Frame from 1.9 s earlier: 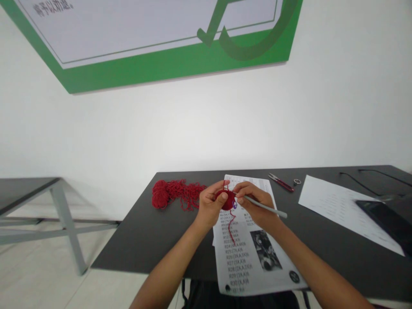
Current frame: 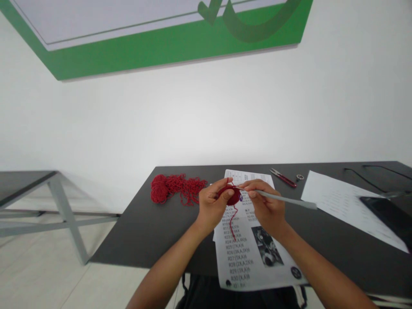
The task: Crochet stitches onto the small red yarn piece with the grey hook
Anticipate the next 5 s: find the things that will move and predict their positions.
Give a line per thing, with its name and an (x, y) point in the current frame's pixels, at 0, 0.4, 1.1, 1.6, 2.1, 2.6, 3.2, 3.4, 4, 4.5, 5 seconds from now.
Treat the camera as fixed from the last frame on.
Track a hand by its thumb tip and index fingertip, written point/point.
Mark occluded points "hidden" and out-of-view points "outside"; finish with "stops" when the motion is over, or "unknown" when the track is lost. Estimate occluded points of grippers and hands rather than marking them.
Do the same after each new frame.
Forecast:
small red crochet piece: (232, 196) (232, 196) (233, 192) (231, 196) (225, 189) (224, 189) (225, 189) (225, 188) (224, 187) (232, 193) (229, 196)
grey crochet hook: (278, 197) (277, 208) (263, 221) (265, 218) (257, 212) (251, 222) (258, 202) (254, 212) (262, 205) (265, 195) (259, 216)
left hand: (234, 189)/(232, 180) (234, 190)/(233, 180) (233, 193)/(235, 181) (232, 185)/(233, 178) (223, 183)/(227, 177) (222, 181)/(224, 174) (223, 181)/(226, 175) (222, 181)/(226, 175) (223, 181)/(227, 178) (232, 188)/(233, 179) (231, 184)/(232, 181)
right hand: (248, 191)/(244, 192) (245, 196)/(241, 195) (238, 198)/(231, 193) (238, 198)/(233, 193) (235, 195)/(231, 193) (232, 199)/(226, 200) (239, 190)/(232, 189) (234, 194)/(228, 192) (240, 190)/(233, 188) (244, 188)/(237, 190) (237, 199)/(233, 196)

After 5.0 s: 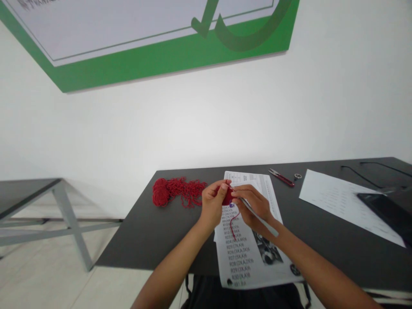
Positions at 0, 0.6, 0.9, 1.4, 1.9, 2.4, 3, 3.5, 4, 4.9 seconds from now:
small red crochet piece: (227, 197) (225, 200) (223, 200) (221, 199) (219, 197) (231, 196) (232, 200) (238, 202) (237, 201) (232, 198)
grey crochet hook: (256, 215) (261, 206) (262, 207) (260, 203) (261, 207) (261, 196) (260, 203) (266, 185) (270, 183) (275, 204)
left hand: (229, 185)/(230, 182) (224, 190)/(224, 178) (220, 189)/(222, 179) (217, 189)/(221, 181) (218, 191)/(221, 183) (231, 191)/(230, 182) (228, 189)/(229, 179) (237, 196)/(233, 179) (238, 195)/(233, 179) (234, 193)/(235, 183)
right hand: (235, 199)/(231, 196) (239, 199)/(237, 200) (239, 200)/(238, 201) (242, 198)/(239, 200) (240, 200)/(238, 202) (244, 188)/(243, 192) (235, 195)/(238, 194) (246, 185)/(244, 188) (251, 184)/(247, 188) (242, 198)/(240, 196)

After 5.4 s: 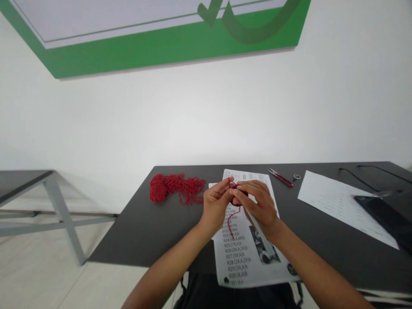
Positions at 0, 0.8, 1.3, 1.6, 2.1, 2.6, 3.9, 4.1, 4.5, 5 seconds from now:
small red crochet piece: (237, 196) (221, 186) (229, 191) (232, 194) (231, 200) (225, 200) (234, 196) stops
grey crochet hook: (253, 220) (253, 213) (264, 192) (261, 207) (263, 201) (267, 202) (263, 200) (267, 193) (272, 187) (278, 195)
left hand: (235, 190)/(233, 178) (220, 181)/(219, 167) (228, 186)/(229, 174) (232, 189)/(229, 176) (229, 191)/(229, 174) (225, 196)/(228, 174) (239, 193)/(231, 174) stops
right hand: (236, 199)/(232, 193) (231, 195)/(229, 196) (244, 185)/(239, 193) (237, 192)/(233, 191) (240, 196)/(239, 198) (242, 200)/(240, 200) (239, 191)/(240, 187) (242, 188)/(242, 187) (249, 185)/(246, 190) (247, 190)/(245, 192)

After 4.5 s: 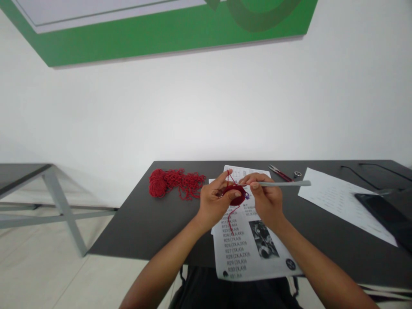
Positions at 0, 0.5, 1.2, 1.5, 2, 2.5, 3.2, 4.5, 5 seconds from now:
small red crochet piece: (236, 195) (234, 194) (234, 191) (231, 190) (233, 192) (223, 182) (234, 188) (224, 192) (220, 192)
grey crochet hook: (274, 184) (280, 192) (254, 219) (273, 208) (266, 209) (253, 212) (268, 195) (266, 198) (262, 195)
left hand: (241, 192)/(232, 170) (239, 190)/(233, 172) (238, 188)/(235, 174) (234, 185)/(228, 169) (233, 183)/(232, 174) (220, 177)/(223, 171) (231, 186)/(231, 176) (224, 185)/(223, 173) (220, 184)/(224, 178)
right hand: (251, 181)/(247, 186) (248, 186)/(246, 188) (235, 196)/(231, 189) (240, 195)/(234, 191) (239, 192)/(233, 187) (232, 194)/(228, 193) (243, 185)/(235, 185) (243, 192)/(239, 194) (245, 190)/(241, 193)

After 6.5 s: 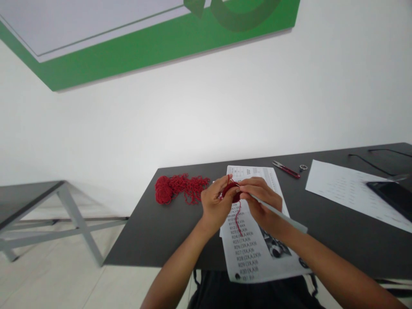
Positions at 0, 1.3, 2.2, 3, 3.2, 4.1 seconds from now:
small red crochet piece: (232, 192) (226, 185) (236, 192) (226, 192) (224, 191) (237, 191)
grey crochet hook: (276, 211) (261, 208) (260, 220) (269, 201) (269, 198) (274, 184)
left hand: (236, 186)/(233, 176) (222, 178)/(220, 169) (236, 184)/(234, 175) (222, 182)/(225, 174) (222, 182)/(225, 176) (237, 186)/(232, 174)
right hand: (243, 195)/(238, 191) (238, 192)/(233, 188) (238, 191)/(234, 185) (243, 194)/(241, 196) (246, 193)/(244, 194) (251, 180)/(246, 181)

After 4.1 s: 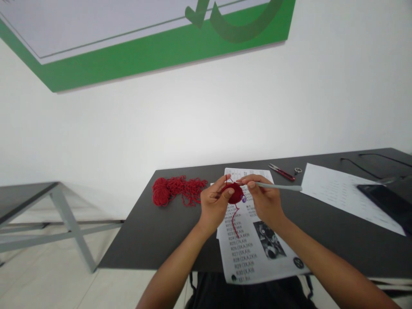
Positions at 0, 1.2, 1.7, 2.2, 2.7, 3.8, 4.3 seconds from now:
small red crochet piece: (234, 193) (235, 194) (232, 191) (233, 192) (226, 186) (230, 195) (225, 194)
grey crochet hook: (270, 185) (279, 197) (267, 217) (270, 199) (261, 203) (265, 199) (266, 198)
left hand: (234, 188)/(230, 177) (233, 190)/(231, 177) (232, 191)/(232, 179) (231, 184)/(230, 177) (222, 180)/(223, 173) (228, 187)/(228, 178) (223, 186)/(224, 176)
right hand: (248, 181)/(243, 183) (247, 192)/(242, 192) (239, 197)/(234, 194) (240, 191)/(234, 189) (238, 190)/(233, 187) (238, 193)/(237, 194) (242, 193)/(237, 195)

